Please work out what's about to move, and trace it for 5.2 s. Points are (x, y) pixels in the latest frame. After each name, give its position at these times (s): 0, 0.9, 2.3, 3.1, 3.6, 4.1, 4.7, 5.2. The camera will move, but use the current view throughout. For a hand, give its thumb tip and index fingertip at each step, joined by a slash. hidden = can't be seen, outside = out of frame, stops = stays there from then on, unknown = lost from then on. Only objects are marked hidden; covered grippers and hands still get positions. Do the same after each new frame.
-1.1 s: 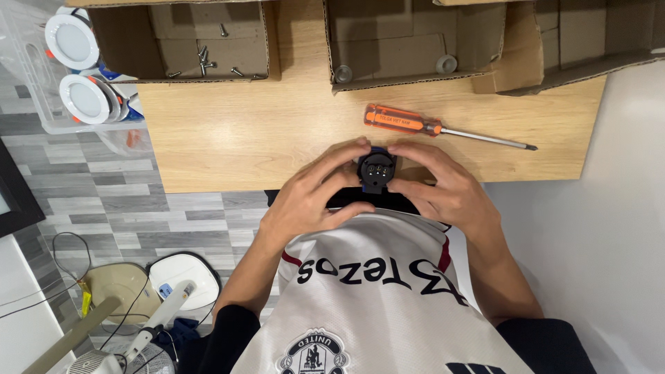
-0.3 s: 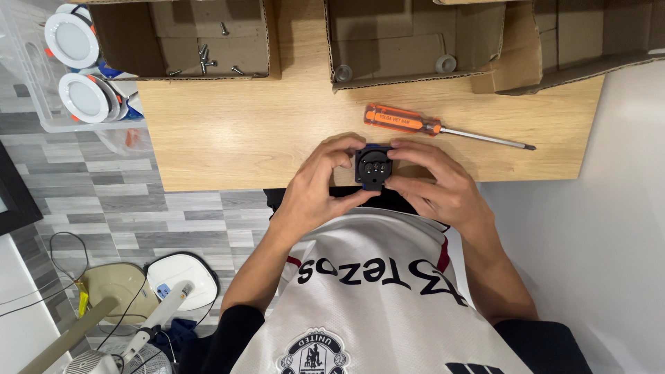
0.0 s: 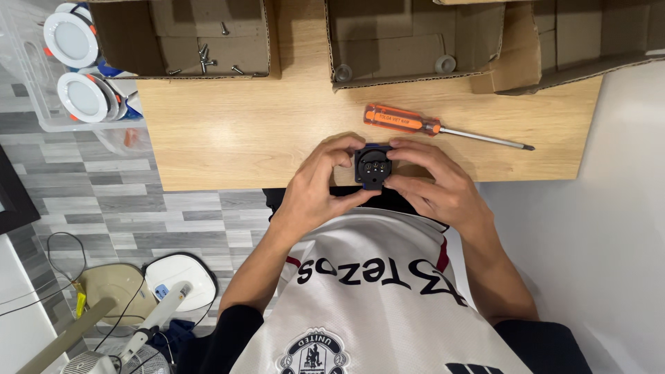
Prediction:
black and blue socket insert: (372, 166) (372, 166) (366, 183) (344, 148) (345, 151) (339, 147) (305, 161) (304, 159)
white plastic socket housing: hidden hidden outside outside outside outside (396, 170) (363, 177)
left hand: (381, 184)/(353, 166) (381, 187)/(357, 157) (355, 181)/(350, 164) (348, 167)/(353, 130) (350, 168)/(352, 129) (342, 170)/(337, 116) (305, 197)/(288, 122) (297, 185)/(289, 130)
right hand: (388, 179)/(387, 181) (395, 172)/(395, 160) (385, 173)/(384, 167) outside outside (589, 45)/outside (381, 198)/(403, 131) (360, 197)/(355, 140)

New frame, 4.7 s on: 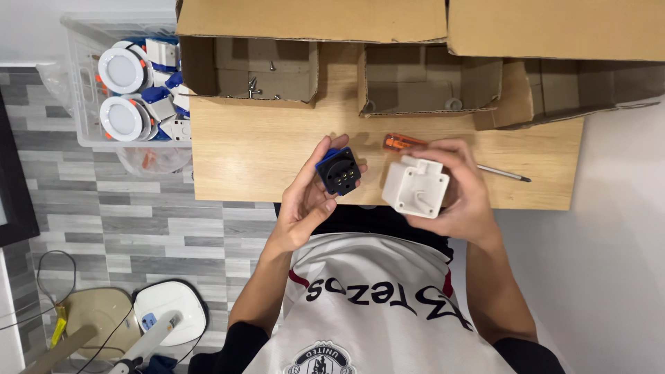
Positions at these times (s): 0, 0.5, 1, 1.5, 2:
black and blue socket insert: (339, 171) (335, 172) (341, 172) (340, 177) (356, 184)
white plastic socket housing: (416, 186) (385, 192) (378, 188) (383, 186) (389, 177)
left hand: (336, 203)/(328, 138) (327, 194)/(325, 146) (328, 190)/(336, 155) (321, 190)/(329, 147) (333, 193)/(343, 150)
right hand: (400, 211)/(423, 153) (380, 211)/(381, 159) (361, 218)/(383, 155) (376, 206)/(385, 172) (372, 205)/(376, 199)

